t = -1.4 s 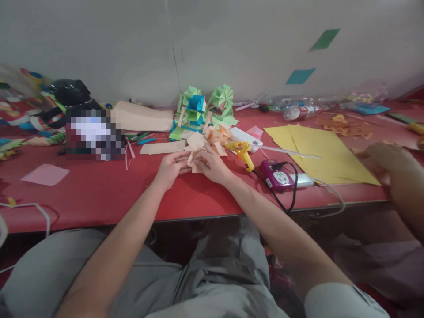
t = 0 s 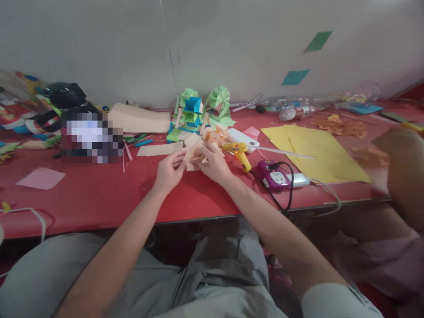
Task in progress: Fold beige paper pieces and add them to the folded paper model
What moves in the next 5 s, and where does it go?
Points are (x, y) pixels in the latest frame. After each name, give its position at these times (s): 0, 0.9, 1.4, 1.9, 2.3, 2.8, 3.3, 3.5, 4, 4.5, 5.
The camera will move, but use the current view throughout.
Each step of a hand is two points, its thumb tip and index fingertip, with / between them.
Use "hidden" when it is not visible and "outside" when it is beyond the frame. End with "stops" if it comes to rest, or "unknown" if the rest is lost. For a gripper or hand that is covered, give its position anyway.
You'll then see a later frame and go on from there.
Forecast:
folded beige paper piece: (192, 159) (203, 156) (204, 154) (205, 154) (204, 154) (197, 146) (186, 152) (188, 154) (189, 157) (187, 168) (183, 165)
left hand: (189, 161)/(188, 152) (187, 165)/(199, 156) (187, 165)/(199, 156) (189, 168)/(203, 159) (190, 169)/(204, 160) (181, 157)/(187, 149) (178, 154)/(175, 147) (182, 157)/(180, 150) (185, 155)/(184, 154) (189, 164)/(189, 161) (183, 163)/(185, 157)
right hand: (192, 161)/(195, 157) (197, 158)/(199, 156) (199, 155)/(200, 152) (200, 155)/(200, 150) (200, 154)/(199, 153) (195, 149)/(194, 152) (197, 148)/(196, 148) (198, 147)/(197, 156) (198, 147)/(195, 157) (191, 154)/(192, 156) (190, 158)/(186, 159)

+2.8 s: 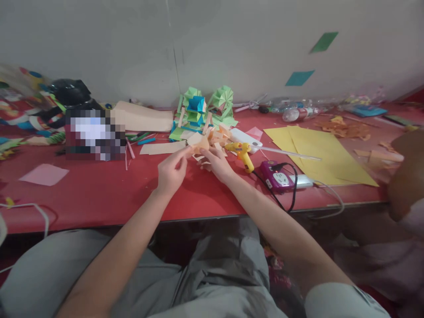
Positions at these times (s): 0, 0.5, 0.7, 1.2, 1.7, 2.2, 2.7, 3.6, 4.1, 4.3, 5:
folded beige paper piece: (200, 146) (189, 151) (191, 153) (192, 156) (190, 167) (186, 164) (186, 165) (190, 166) (192, 159) (194, 154) (189, 164)
left hand: (185, 156)/(191, 148) (181, 154)/(178, 146) (185, 156)/(183, 149) (188, 154)/(188, 153) (192, 163)/(192, 160) (186, 162)/(188, 156) (187, 162)/(188, 159) (191, 162)/(190, 157) (192, 156)/(189, 152) (190, 153)/(189, 152) (189, 157)/(186, 152)
right hand: (198, 148)/(197, 152) (200, 147)/(199, 148) (201, 146)/(200, 155) (202, 146)/(198, 156) (195, 153)/(195, 156) (194, 157)/(190, 158) (193, 157)/(191, 162) (195, 153)/(198, 160) (200, 148)/(202, 157) (203, 146)/(204, 154) (190, 166)/(189, 158)

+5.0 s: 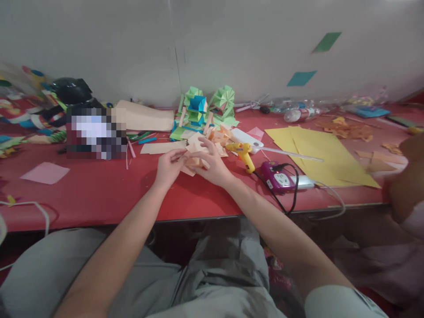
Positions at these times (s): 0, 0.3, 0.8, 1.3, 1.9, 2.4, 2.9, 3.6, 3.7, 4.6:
right hand: (191, 166)/(190, 158) (196, 158)/(196, 161) (194, 159)/(196, 160) (195, 159)/(197, 161) (192, 161)/(198, 158) (194, 164)/(197, 166) (190, 166)/(200, 170) (196, 156)/(201, 144) (198, 153)/(204, 137) (195, 155)/(198, 151)

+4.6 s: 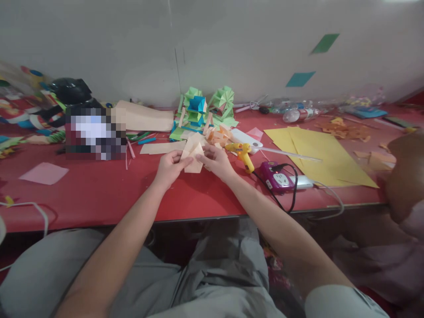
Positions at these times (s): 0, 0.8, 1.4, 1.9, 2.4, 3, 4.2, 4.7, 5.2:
left hand: (194, 159)/(191, 154) (195, 159)/(192, 155) (190, 159)/(192, 159) (180, 154)/(186, 151) unknown
right hand: (195, 155)/(198, 151) (198, 151)/(201, 158) (200, 147)/(207, 162) (197, 152)/(199, 149) (198, 152)/(198, 152) (194, 157)/(196, 161) (194, 158)/(196, 162) (203, 144)/(201, 152) (196, 153)/(202, 156)

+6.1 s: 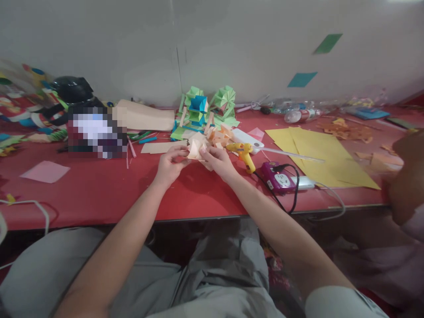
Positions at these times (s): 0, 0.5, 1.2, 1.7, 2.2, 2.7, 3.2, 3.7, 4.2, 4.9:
folded beige paper piece: (195, 150) (195, 157) (196, 158) (196, 159) (195, 157) (195, 151) (194, 156) (197, 155) (197, 161) (195, 162)
left hand: (193, 159)/(190, 157) (190, 157)/(193, 157) (197, 160)/(196, 153) (196, 158)/(196, 153) (195, 157)/(194, 153) (189, 153)/(186, 148) (193, 154)/(190, 151) (196, 161)/(189, 148) (193, 154)/(194, 154) (191, 155)/(189, 154)
right hand: (201, 147)/(205, 160) (196, 157)/(203, 162) (197, 158)/(199, 161) (197, 157)/(199, 160) (195, 160)/(194, 160) (201, 149)/(204, 147) (199, 157)/(198, 151) (198, 153)/(202, 149) (196, 157)/(196, 154) (197, 159)/(197, 159)

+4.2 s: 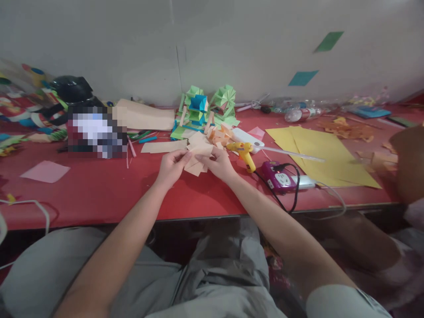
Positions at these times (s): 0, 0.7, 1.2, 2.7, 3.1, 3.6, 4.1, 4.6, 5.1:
folded beige paper piece: (197, 161) (195, 161) (193, 163) (195, 165) (194, 164) (195, 165) (192, 152) (195, 154) (196, 158)
left hand: (194, 154)/(194, 154) (191, 154)/(189, 153) (187, 152)/(188, 152) (196, 157)/(196, 158) (194, 155)/(194, 157) (196, 157)/(195, 161) (191, 154)/(186, 154) (200, 162)/(195, 160) (199, 158)/(195, 162)
right hand: (196, 157)/(196, 154) (197, 158)/(197, 158) (201, 161)/(194, 163) (196, 156)/(194, 153) (197, 155)/(198, 158) (196, 156)/(198, 160) (199, 153)/(206, 155) (200, 155)/(200, 157) (199, 156)/(197, 159)

